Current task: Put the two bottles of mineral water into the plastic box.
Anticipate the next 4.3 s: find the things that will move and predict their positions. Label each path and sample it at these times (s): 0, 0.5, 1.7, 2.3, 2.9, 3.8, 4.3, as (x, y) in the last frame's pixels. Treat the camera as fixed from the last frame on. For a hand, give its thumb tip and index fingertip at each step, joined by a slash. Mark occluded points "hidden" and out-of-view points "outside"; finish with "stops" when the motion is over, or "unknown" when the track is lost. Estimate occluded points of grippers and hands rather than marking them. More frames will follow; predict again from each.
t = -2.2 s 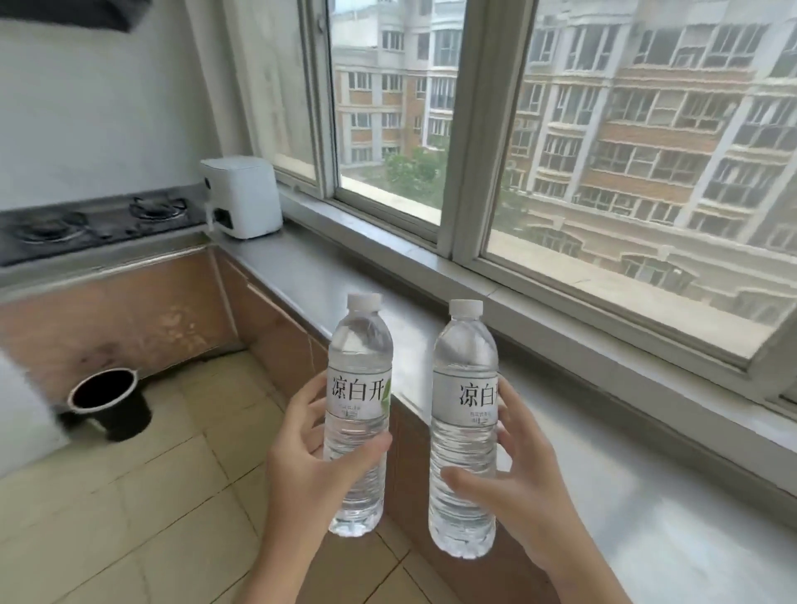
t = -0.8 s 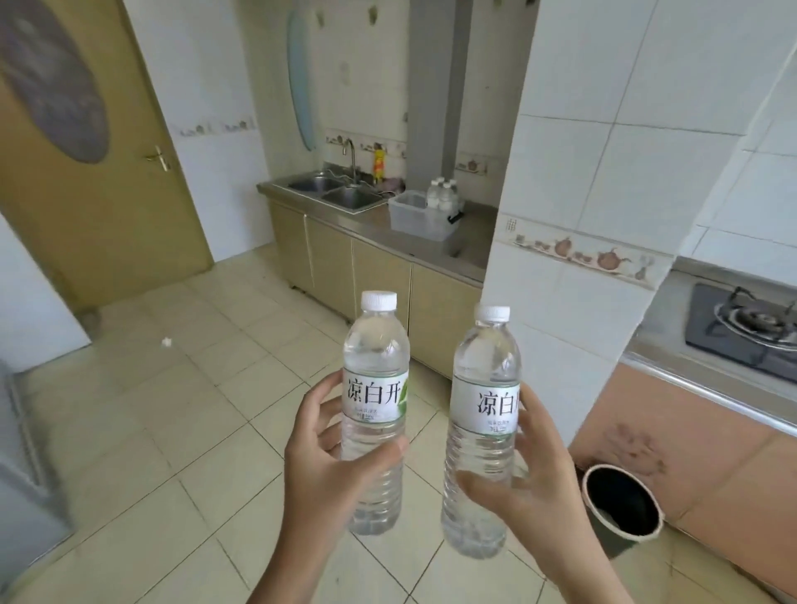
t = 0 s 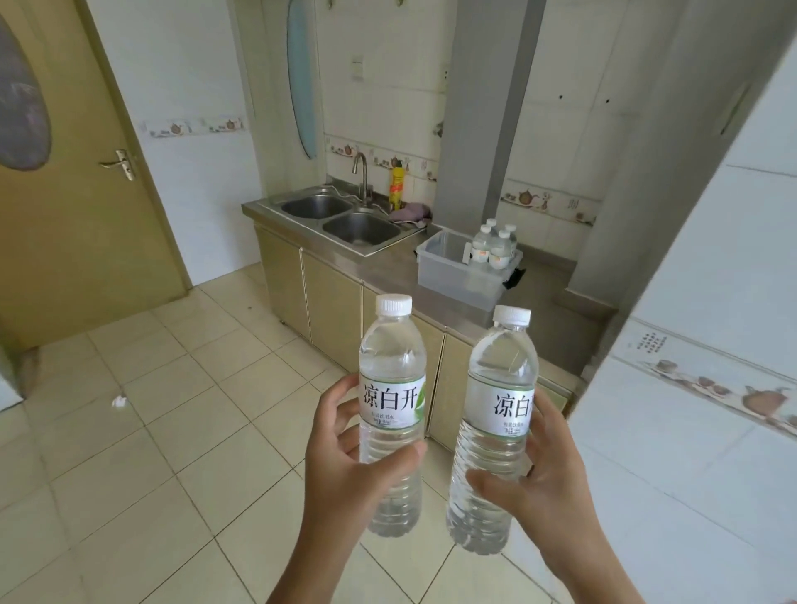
clear water bottle with white cap: (392, 416) (402, 257) (437, 200) (453, 214) (450, 235) (454, 227) (453, 226)
clear water bottle with white cap: (494, 431) (448, 265) (457, 207) (470, 223) (468, 234) (467, 224) (465, 222)
left hand: (423, 458)/(369, 378) (419, 278)/(390, 238) (444, 208)/(439, 192) (459, 223)/(455, 207) (452, 243)/(451, 229) (455, 233)/(459, 223) (455, 232)/(455, 215)
right hand: (469, 488)/(510, 385) (433, 293)/(455, 245) (442, 216)/(464, 200) (459, 229)/(479, 218) (456, 241)/(475, 229) (461, 232)/(482, 217) (458, 231)/(475, 220)

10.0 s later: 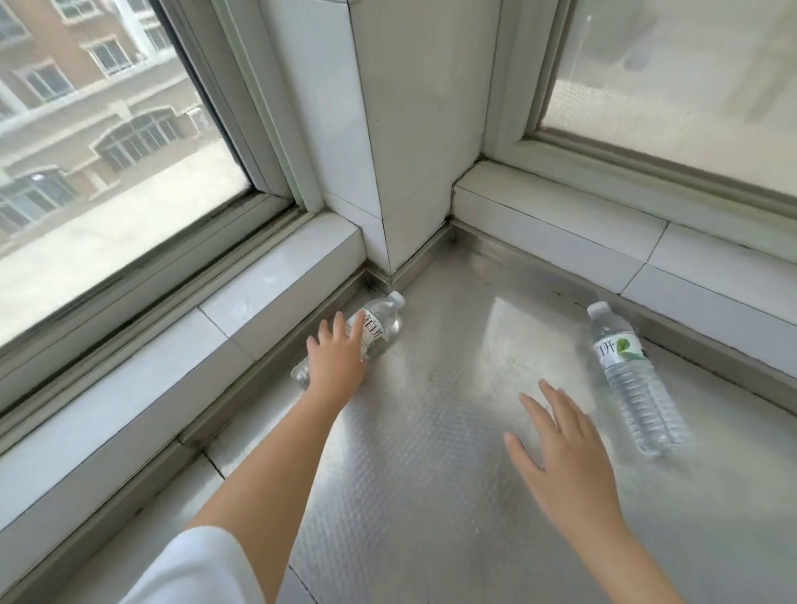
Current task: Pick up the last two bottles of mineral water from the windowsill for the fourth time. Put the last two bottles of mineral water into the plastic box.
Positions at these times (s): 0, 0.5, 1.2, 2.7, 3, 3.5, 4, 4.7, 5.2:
water bottle with green leaf label: (355, 339) (463, 354) (424, 426) hidden hidden hidden hidden hidden hidden
water bottle with green leaf label: (636, 379) (622, 366) (576, 403) hidden hidden hidden hidden hidden hidden
left hand: (367, 360)/(356, 311) (486, 373)/(470, 312) (457, 449)/(413, 362) unknown
right hand: (511, 440)/(523, 400) (589, 401)/(616, 361) (562, 433)/(586, 381) unknown

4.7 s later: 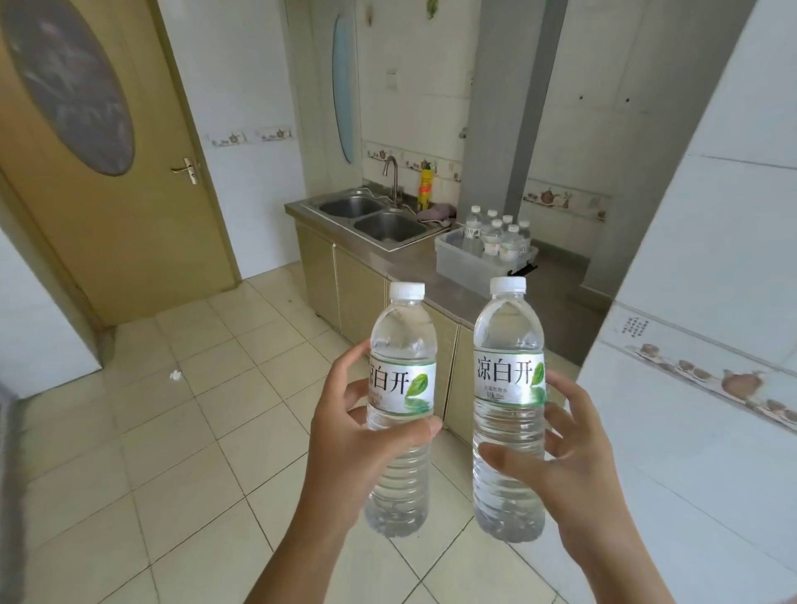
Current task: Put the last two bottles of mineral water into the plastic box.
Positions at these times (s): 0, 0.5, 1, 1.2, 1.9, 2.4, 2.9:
water bottle with green leaf label: (401, 410) (377, 247) (414, 205) (431, 192) (464, 208) (465, 219) (464, 233)
water bottle with green leaf label: (508, 410) (430, 254) (452, 212) (461, 196) (478, 212) (479, 229) (477, 229)
left hand: (439, 435)/(384, 349) (395, 262)/(373, 216) (425, 216)/(411, 184) (442, 201)/(428, 173) (467, 216)/(467, 200) (467, 228)/(468, 214) (463, 242)/(467, 228)
right hand: (479, 462)/(528, 376) (410, 281)/(439, 238) (435, 225)/(463, 200) (448, 208)/(472, 185) (464, 222)/(486, 203) (465, 232)/(486, 223) (467, 234)/(485, 221)

